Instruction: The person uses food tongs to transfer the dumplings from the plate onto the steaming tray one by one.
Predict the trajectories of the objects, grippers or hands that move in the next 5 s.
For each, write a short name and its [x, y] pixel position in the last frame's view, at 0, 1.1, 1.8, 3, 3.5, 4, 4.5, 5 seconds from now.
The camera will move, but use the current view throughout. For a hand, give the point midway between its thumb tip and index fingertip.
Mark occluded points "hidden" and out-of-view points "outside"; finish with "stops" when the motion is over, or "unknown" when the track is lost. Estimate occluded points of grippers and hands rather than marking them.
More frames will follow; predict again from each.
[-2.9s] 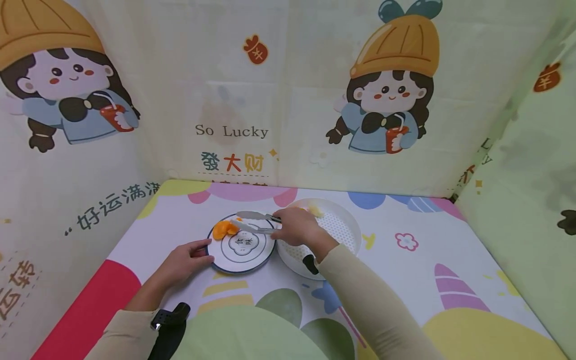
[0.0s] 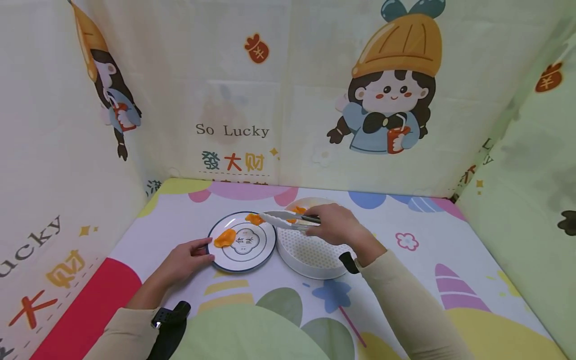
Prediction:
metal food tongs: [299, 222] [358, 225] [359, 229] [352, 224] [315, 231] [273, 236] [261, 238] [260, 239]
orange dumpling: [254, 219] [317, 212] [320, 218] stops
right hand: [304, 228] [367, 231] [367, 237] [361, 231] [322, 238] [282, 243] [267, 243] [264, 244]

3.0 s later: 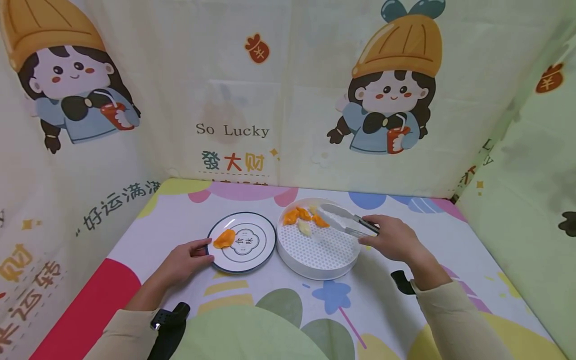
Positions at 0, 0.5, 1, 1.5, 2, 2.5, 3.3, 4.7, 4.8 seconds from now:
metal food tongs: [352, 224] [315, 231] [272, 236] [260, 238] [260, 239] [265, 240] [271, 239] [278, 234] [280, 231]
orange dumpling: [224, 239] [224, 239] [224, 239] [224, 239] [225, 239] [233, 239] [242, 239] [241, 233] [241, 232]
right hand: [362, 231] [322, 238] [282, 243] [266, 243] [264, 244] [273, 247] [277, 244] [283, 240] [284, 238]

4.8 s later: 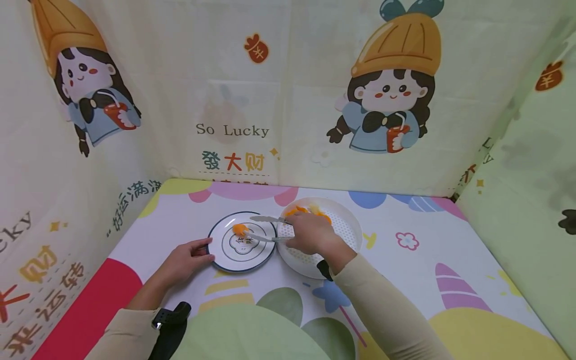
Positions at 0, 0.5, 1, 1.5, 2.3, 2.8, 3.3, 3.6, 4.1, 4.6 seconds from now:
metal food tongs: [279, 229] [272, 228] [266, 238] [267, 237] [291, 227] [327, 224] [353, 232] [354, 235] stops
orange dumpling: [240, 230] [239, 231] [233, 230] [230, 232] [250, 218] [289, 210] [313, 214] [316, 219] [318, 225] [317, 228]
right hand: [284, 236] [277, 240] [270, 246] [272, 245] [297, 235] [337, 232] [362, 240] [364, 243] stops

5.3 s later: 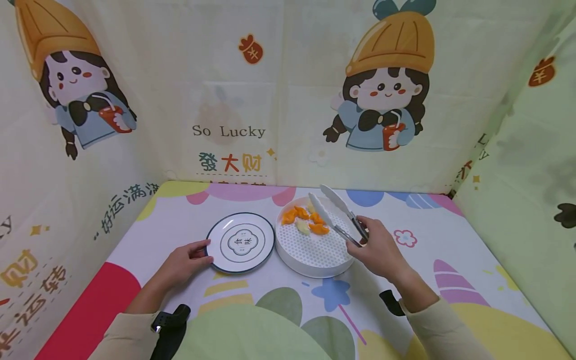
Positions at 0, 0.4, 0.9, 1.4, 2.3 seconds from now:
metal food tongs: [347, 223] [331, 236] [302, 256] [275, 270] [264, 280]
right hand: [352, 233] [331, 241] [299, 259] [271, 272] [262, 283]

